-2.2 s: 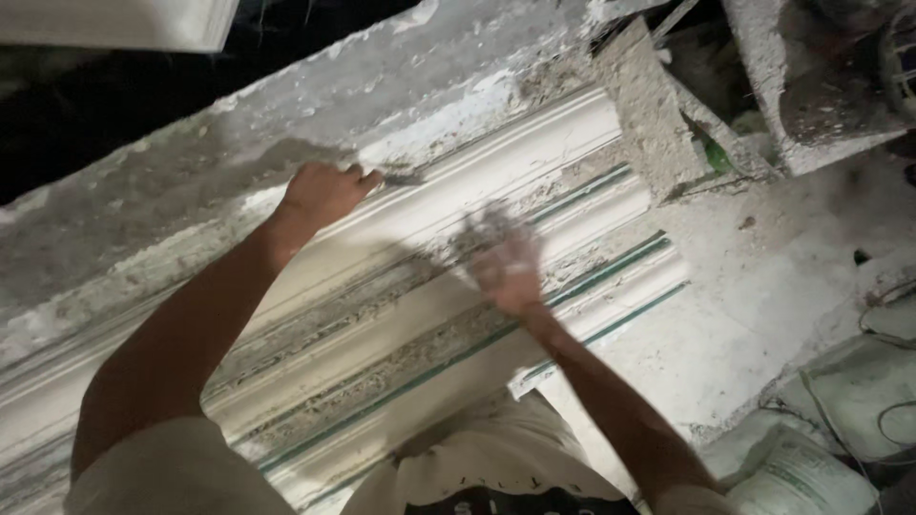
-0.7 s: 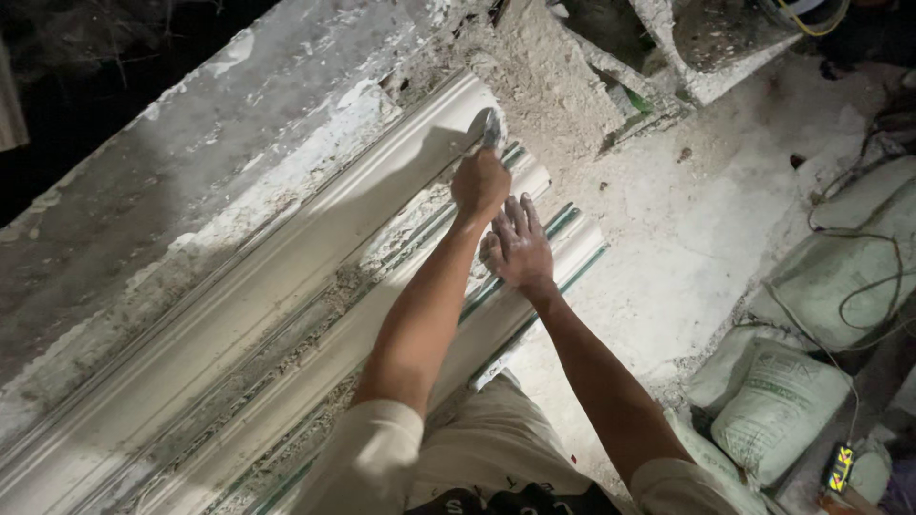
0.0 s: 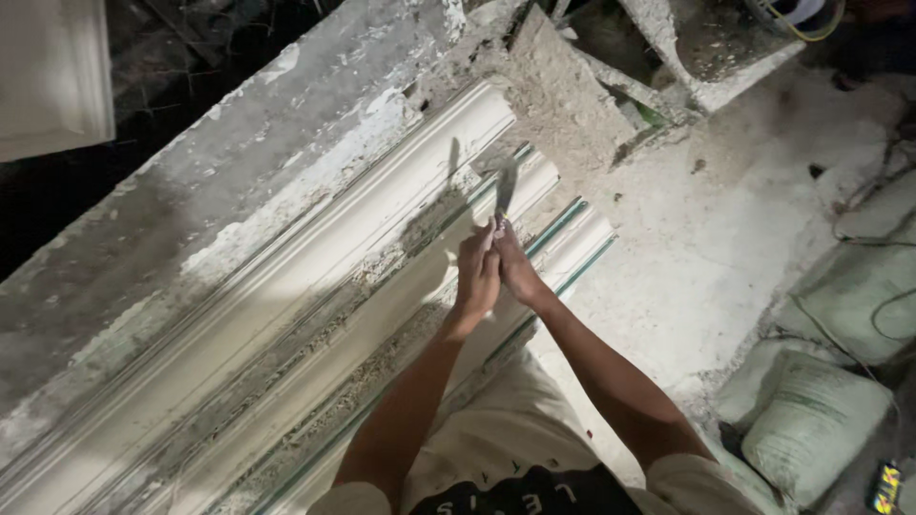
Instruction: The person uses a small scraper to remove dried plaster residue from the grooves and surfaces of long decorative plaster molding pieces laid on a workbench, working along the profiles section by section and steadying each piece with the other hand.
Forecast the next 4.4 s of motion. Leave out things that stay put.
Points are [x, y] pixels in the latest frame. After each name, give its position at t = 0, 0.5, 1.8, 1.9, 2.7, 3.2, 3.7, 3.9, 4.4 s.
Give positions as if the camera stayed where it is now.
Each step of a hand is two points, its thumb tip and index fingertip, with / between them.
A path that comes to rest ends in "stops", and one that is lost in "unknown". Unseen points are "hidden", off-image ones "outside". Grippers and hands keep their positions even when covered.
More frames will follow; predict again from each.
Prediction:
small metal scraper with purple handle: [504, 203] [557, 150] [509, 105] [501, 98] [515, 114] [489, 136] outside outside outside
left hand: [492, 248]/[490, 219] [460, 168]/[435, 144] [459, 181]/[434, 153] [459, 180]/[434, 152] [464, 174]/[440, 147] [464, 214]/[464, 204] outside outside outside
right hand: [502, 235]/[497, 217] [566, 158]/[560, 148] [520, 105]/[516, 102] [517, 101]/[513, 98] [531, 114]/[524, 121] [514, 168]/[516, 151] outside outside outside

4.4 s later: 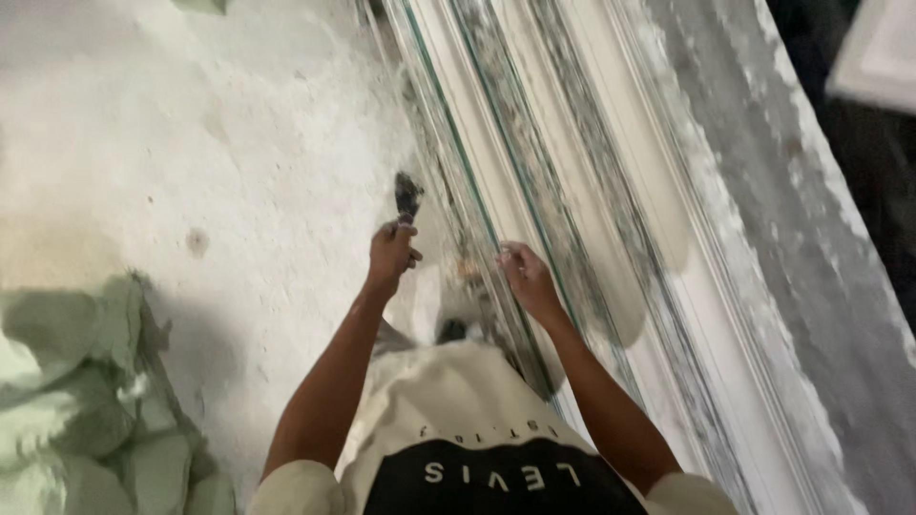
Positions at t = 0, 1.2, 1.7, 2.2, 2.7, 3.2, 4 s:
small metal scraper with purple handle: [405, 209] [400, 105] outside outside outside outside outside
left hand: [412, 223]/[419, 226] [389, 111]/[397, 120] [398, 21]/[409, 11] outside outside outside outside
right hand: [503, 254]/[499, 244] [458, 155]/[475, 142] [468, 79]/[467, 90] outside outside outside outside

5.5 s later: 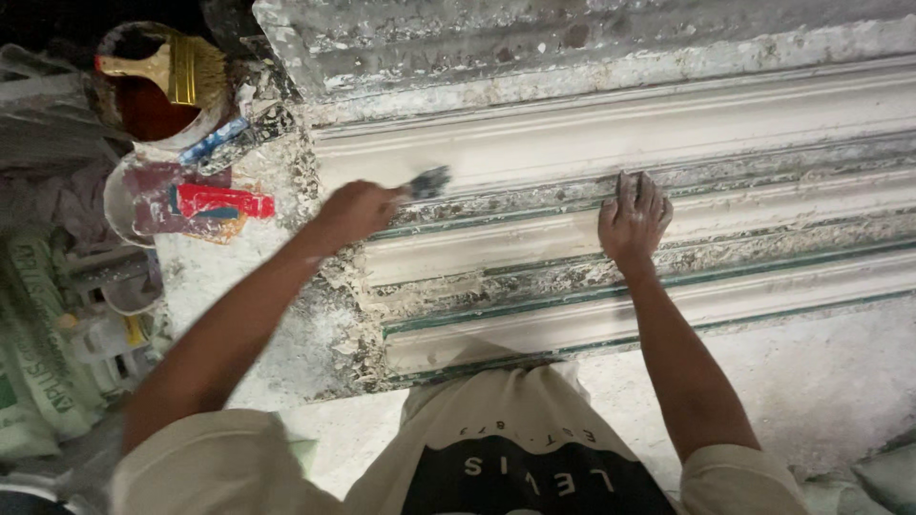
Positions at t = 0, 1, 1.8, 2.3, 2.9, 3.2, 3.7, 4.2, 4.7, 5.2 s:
small metal scraper with purple handle: [418, 186] [475, 177] [508, 174] [555, 166] [607, 157] [559, 162] [612, 155] [689, 145] [762, 143] [558, 242]
left hand: [395, 211]/[401, 201] [457, 192]/[462, 186] [490, 187]/[501, 183] [533, 190]/[529, 193] [581, 178]/[583, 172] [537, 179]/[545, 164] [595, 173]/[600, 159] [667, 165]/[668, 161] [720, 171]/[748, 147] [550, 277]/[543, 252]
right hand: [611, 202]/[626, 174] [611, 199]/[631, 171] [609, 201]/[632, 177] [607, 201]/[630, 177] [597, 200]/[618, 179] [712, 206]/[727, 189] [772, 207]/[791, 184] [777, 209]/[793, 186] [773, 205]/[795, 180] [762, 206]/[769, 191]

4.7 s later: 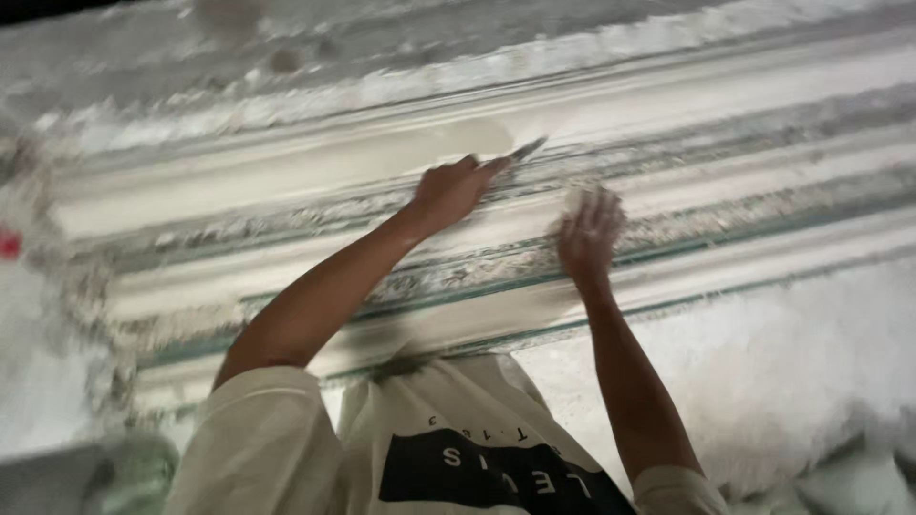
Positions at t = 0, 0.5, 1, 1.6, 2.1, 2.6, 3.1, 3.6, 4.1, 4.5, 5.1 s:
small metal scraper with purple handle: [515, 156] [333, 266] [197, 261] [87, 240] [90, 229] [162, 219] [116, 235] [396, 183] [259, 194] [421, 166] [532, 148]
left hand: [482, 185]/[505, 161] [328, 302]/[317, 277] [177, 296]/[184, 273] [70, 260]/[82, 246] [64, 239]/[73, 232] [146, 227]/[150, 222] [89, 249]/[123, 227] [393, 196]/[388, 197] [242, 200]/[250, 195] [411, 172]/[407, 172] [515, 156]/[520, 148]
right hand: [567, 216]/[588, 189] [544, 218]/[554, 202] [385, 276]/[395, 249] [384, 278]/[391, 250] [384, 279]/[389, 250] [385, 280]/[391, 252] [379, 282]/[386, 252] [382, 280]/[392, 253] [360, 282]/[379, 250] [437, 278]/[445, 250] [584, 230]/[617, 206]

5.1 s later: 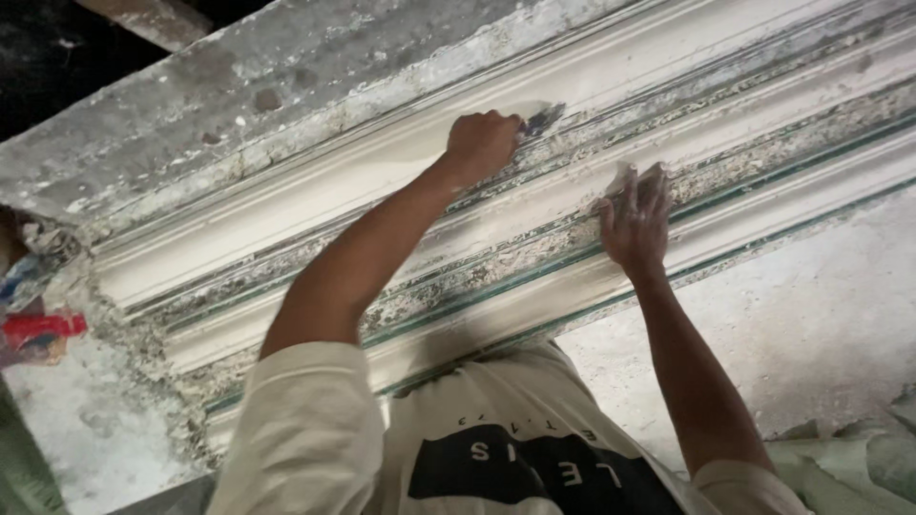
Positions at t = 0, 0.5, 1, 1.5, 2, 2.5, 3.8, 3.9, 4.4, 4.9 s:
small metal scraper with purple handle: [531, 126] [314, 242] [569, 120] [455, 164] [541, 124] [667, 70] [633, 101] [727, 55] [462, 154] [704, 45]
left hand: [514, 139]/[519, 129] [280, 275]/[312, 239] [560, 129]/[563, 127] [444, 178]/[442, 163] [530, 138]/[522, 132] [652, 88]/[652, 75] [608, 116]/[641, 89] [708, 74]/[745, 46] [455, 165]/[445, 150] [686, 55]/[682, 55]
right hand: [605, 199]/[637, 166] [605, 207]/[638, 173] [609, 203]/[639, 169] [602, 208]/[635, 175] [607, 217]/[628, 185] [783, 125]/[812, 85] [778, 118]/[800, 84] [780, 116]/[801, 82] [773, 119]/[796, 82] [777, 108]/[808, 63]

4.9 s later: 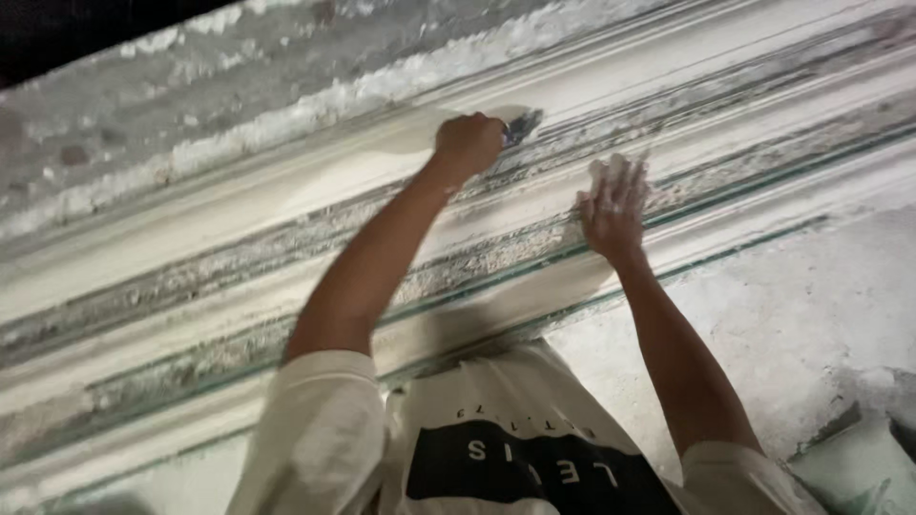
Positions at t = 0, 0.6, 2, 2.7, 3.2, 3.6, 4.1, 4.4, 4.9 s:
small metal scraper with purple handle: [515, 130] [403, 168] [550, 121] [623, 90] [599, 114] [578, 117] [763, 61] [663, 75] [773, 37]
left hand: [497, 138]/[501, 136] [382, 183]/[395, 159] [538, 138]/[546, 112] [598, 101]/[630, 81] [579, 136]/[597, 107] [560, 134]/[582, 110] [751, 74]/[740, 77] [641, 96]/[682, 73] [752, 54]/[741, 63]
right hand: [580, 190]/[604, 153] [610, 223]/[622, 199] [783, 151]/[799, 123] [784, 158]/[798, 129] [779, 158]/[797, 127] [777, 162]/[797, 126] [788, 153]/[801, 125] stops

